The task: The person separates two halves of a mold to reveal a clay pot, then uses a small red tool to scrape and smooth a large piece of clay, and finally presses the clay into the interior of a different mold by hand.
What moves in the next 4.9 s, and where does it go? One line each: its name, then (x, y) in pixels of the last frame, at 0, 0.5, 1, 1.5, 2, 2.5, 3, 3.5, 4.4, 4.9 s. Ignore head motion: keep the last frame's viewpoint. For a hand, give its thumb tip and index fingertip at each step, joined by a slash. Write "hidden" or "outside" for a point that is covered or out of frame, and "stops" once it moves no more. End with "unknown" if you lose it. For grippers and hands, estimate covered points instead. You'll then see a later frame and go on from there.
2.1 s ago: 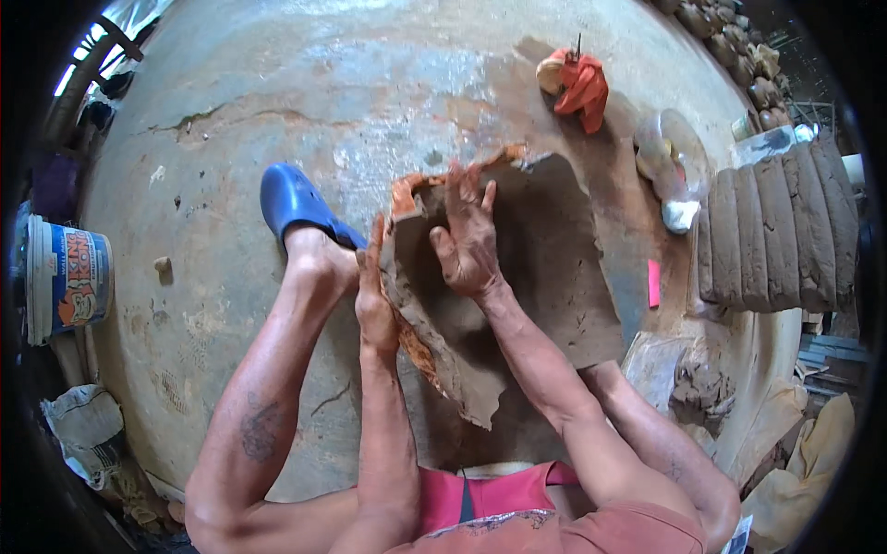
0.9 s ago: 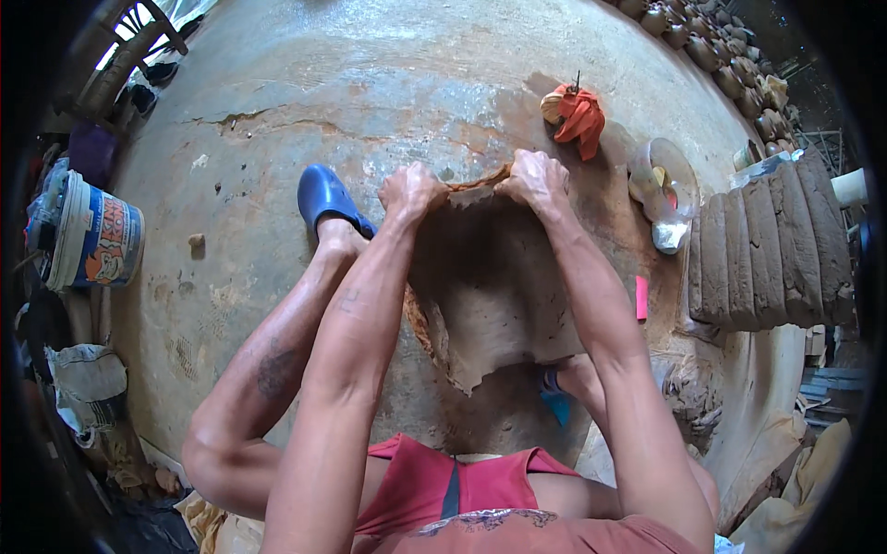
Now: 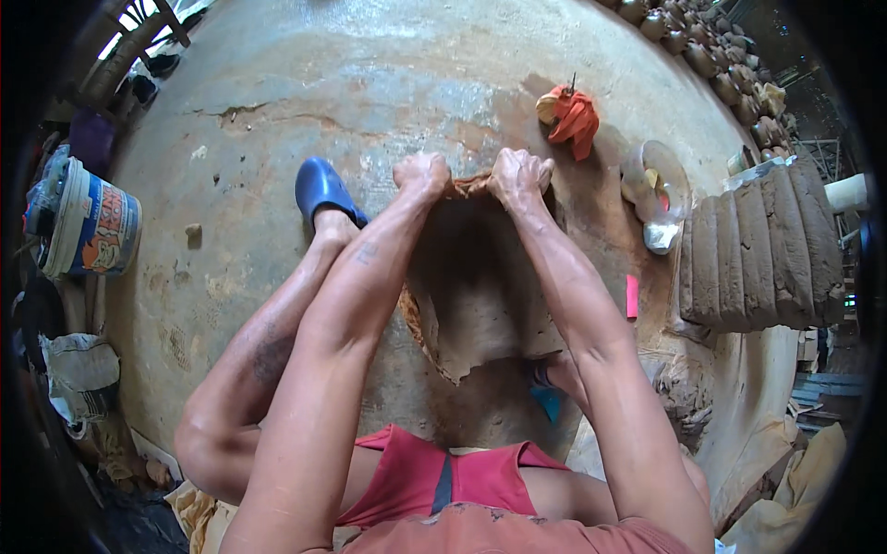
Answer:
small piece of clay: hidden hidden hidden hidden hidden (700, 388) (733, 389) (727, 397) (589, 384) (518, 327)
left hand: (447, 192)/(435, 180) (450, 180)/(435, 173) (445, 191)/(419, 176) (451, 188)/(432, 185) (379, 158)/(384, 155) (349, 150)/(352, 138) (405, 125)/(402, 92) (520, 240)/(531, 207) (578, 356)/(610, 226) (509, 340)/(554, 226)
right hand: (479, 187)/(503, 173) (474, 191)/(498, 173) (485, 186)/(509, 175) (505, 170)/(510, 170) (699, 371)/(718, 388) (700, 380)/(704, 389) (736, 373)/(737, 392) (735, 389)/(726, 402) (632, 463)/(661, 293) (583, 379)/(596, 236)

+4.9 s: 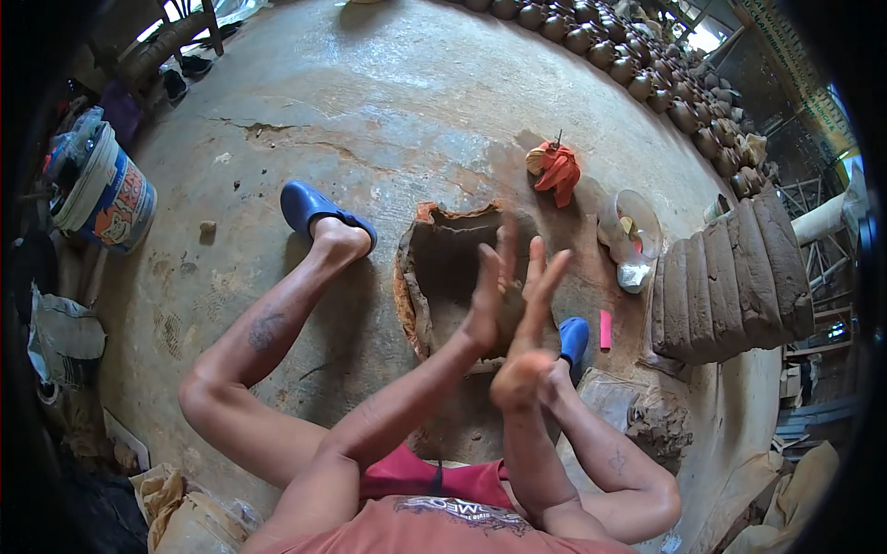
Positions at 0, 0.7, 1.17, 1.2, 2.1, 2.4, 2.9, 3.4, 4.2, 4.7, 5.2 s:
orange mold half lined with clay: (455, 284) (455, 284) (483, 292) (482, 292) (485, 293) (486, 292) (492, 292) (495, 290) (490, 294) (490, 290) (483, 294)
small piece of clay: (511, 307) (479, 220) (449, 217) (446, 216) (456, 219) (464, 221) (472, 221) (479, 222) (485, 223) (484, 220) hidden
left hand: (505, 309)/(542, 238) (390, 220)/(388, 206) (402, 237)/(422, 234) (404, 237)/(422, 235) (409, 238)/(428, 237) (412, 238)/(429, 231) (417, 243)/(430, 233) (420, 242)/(434, 235) (419, 242)/(431, 233) stops
right hand: (565, 340)/(574, 241) (483, 235)/(486, 207) (455, 235)/(448, 213) (455, 235)/(447, 212) (481, 239)/(466, 219) (485, 236)/(472, 216) (486, 233)/(488, 227) (499, 233)/(501, 221) (503, 219)/(530, 209) (506, 212)/(522, 207) (497, 224)/(499, 204)

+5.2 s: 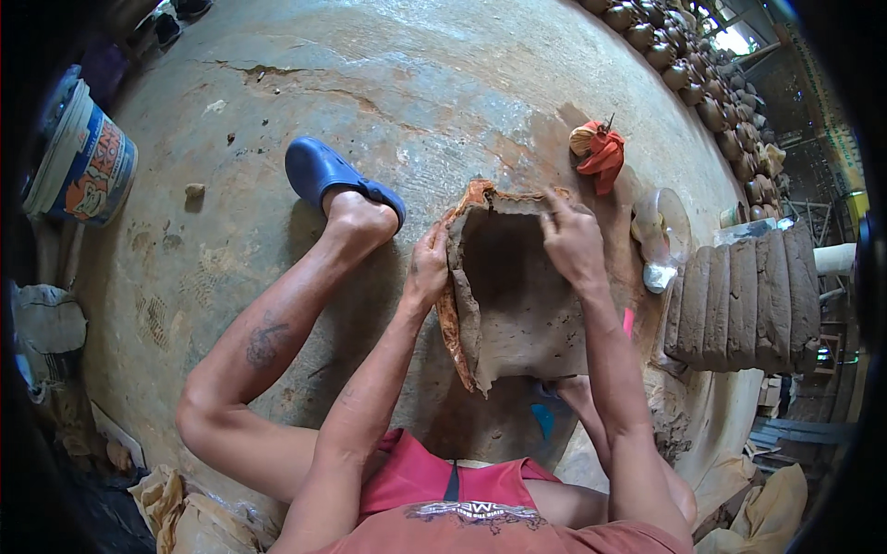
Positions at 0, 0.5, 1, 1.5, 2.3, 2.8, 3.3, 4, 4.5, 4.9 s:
orange mold half lined with clay: (514, 287) (515, 291) (515, 284) (517, 286) (513, 283) (500, 282) (500, 280) (479, 293) (473, 297) (497, 284)
teal plastic scraper: (543, 418) (543, 418) (543, 418) (543, 418) (543, 418) (543, 418) (536, 408) (676, 232) (663, 223) (669, 193)
left hand: (444, 226)/(455, 215) (440, 224)/(454, 213) (434, 228)/(449, 215) (435, 244)/(446, 228) (418, 237)/(432, 222) (418, 215)/(440, 209) (421, 218)/(439, 208) (406, 249)/(408, 230) (401, 246)/(400, 231) (406, 242)/(416, 226)
right hand: (544, 214)/(548, 189) (504, 242)/(519, 188) (556, 193)/(548, 208) (534, 218)/(543, 215) (684, 232)/(666, 249) (648, 406)/(659, 404) (538, 421)/(545, 406) (679, 243)/(679, 235) (664, 231)/(665, 228) (667, 210)/(667, 200)

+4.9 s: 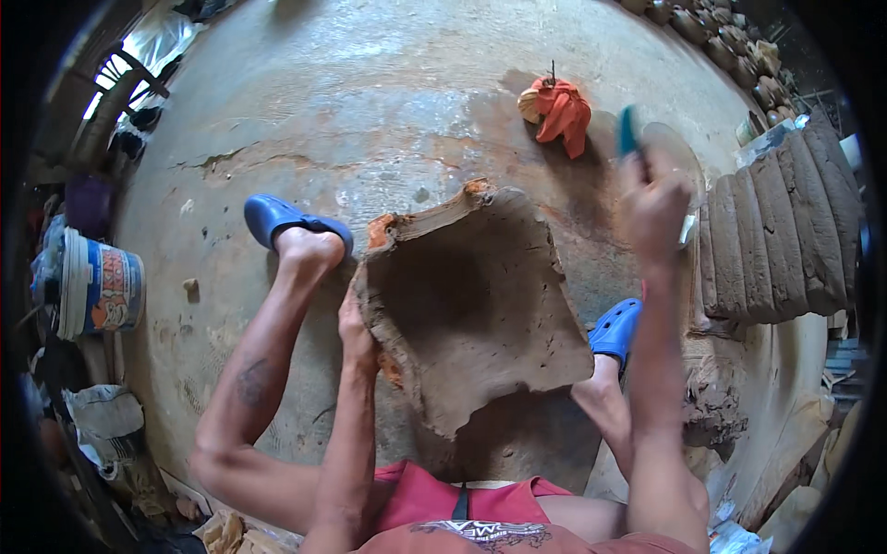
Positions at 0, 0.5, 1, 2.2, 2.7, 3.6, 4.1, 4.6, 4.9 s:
orange mold half lined with clay: (468, 302) (465, 312) (467, 307) (474, 314) (477, 305) (491, 315) (505, 311) (507, 314) (498, 314)
teal plastic scraper: (628, 134) (461, 219) (434, 248) (432, 282) (466, 253) (493, 257) (515, 398) (526, 327) (508, 373)
left hand: (358, 289)/(368, 268) (366, 306)/(371, 281) (368, 302)/(376, 278) (369, 266)/(385, 251) (377, 274)/(388, 259) (414, 270)/(414, 249) (430, 265)/(426, 240) (431, 265)/(429, 244) (421, 260)/(421, 240)
right hand: (634, 157)/(632, 143) (474, 240)/(472, 215) (445, 259)/(439, 244) (458, 298)/(446, 279) (493, 271)/(476, 253) (516, 264)/(511, 256) (541, 397)/(533, 392) (547, 321)/(545, 322) (536, 378)/(533, 371)

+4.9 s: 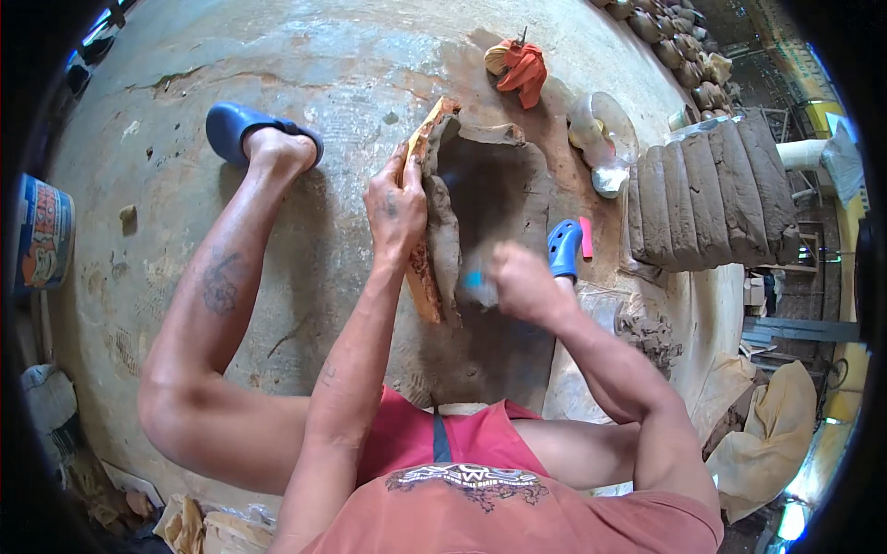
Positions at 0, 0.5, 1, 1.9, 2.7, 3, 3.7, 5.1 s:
orange mold half lined with clay: (478, 212) (475, 212) (461, 217) stops
teal plastic scraper: (475, 280) (472, 274) (488, 266) (378, 218) (439, 128) (399, 133) (390, 231) (478, 331)
trimmed strip of clay: hidden hidden hidden hidden (371, 230) (362, 229) (351, 192) (416, 264)
left hand: (411, 157)/(406, 143) (398, 165)/(397, 152) (358, 204)/(362, 184) (342, 202)/(353, 184) (353, 150)/(335, 132) (380, 165)/(375, 133) (350, 157)/(335, 127) (391, 239)/(375, 211)
right hand: (500, 286)/(496, 280) (491, 282)/(489, 279) (490, 287)/(498, 283) (401, 225)/(385, 213) (440, 138)/(439, 136) (414, 134)/(407, 133) (397, 231)/(392, 227) (493, 336)/(501, 323)

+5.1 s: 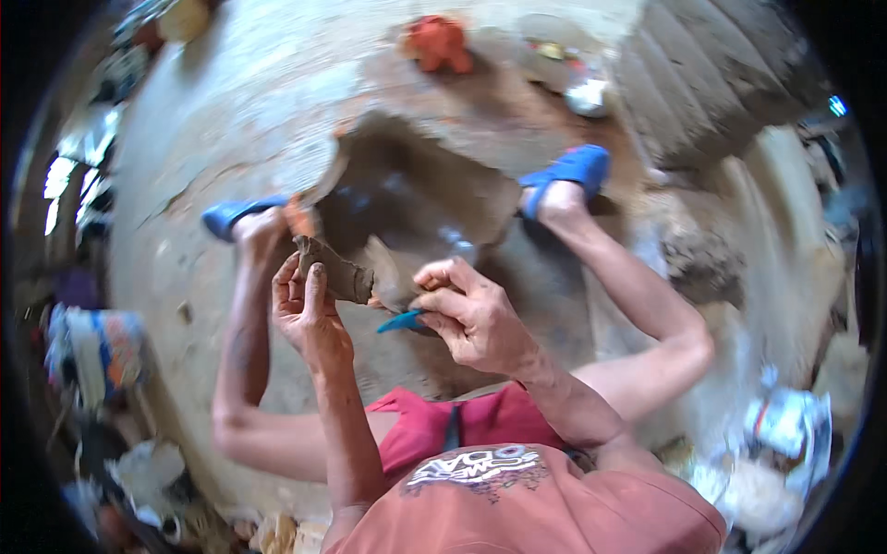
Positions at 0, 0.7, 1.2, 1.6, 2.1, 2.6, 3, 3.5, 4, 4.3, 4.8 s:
orange mold half lined with clay: (402, 208) (397, 219) (396, 227) (381, 220) stops
teal plastic scraper: (403, 321) (708, 244) (521, 186) (489, 149) (459, 157) (378, 187) (336, 217) (290, 245) (526, 105) (852, 260) (772, 242)
wide trimmed strip of clay: hidden hidden (393, 153) (393, 153) (395, 149) (402, 132) (355, 98) (244, 136) (480, 146) (825, 240) hidden
left hand: (314, 269)/(297, 253) (259, 198)/(244, 191) (299, 282)/(309, 265) (281, 233)/(245, 221) (429, 136)/(425, 117) (431, 120)/(426, 107) (365, 61)/(371, 54) (183, 100)/(193, 76) (426, 155)/(408, 109) (422, 297)/(442, 294) (311, 282)/(300, 267)
right hand: (426, 320)/(424, 307) (707, 250)/(706, 249) (526, 192)/(527, 188) (492, 151)/(486, 154) (455, 157)/(447, 168) (386, 174)/(379, 184) (336, 209)/(335, 221) (295, 235)/(294, 248) (505, 148)/(467, 121) (834, 263)/(829, 253) (766, 250)/(758, 249)

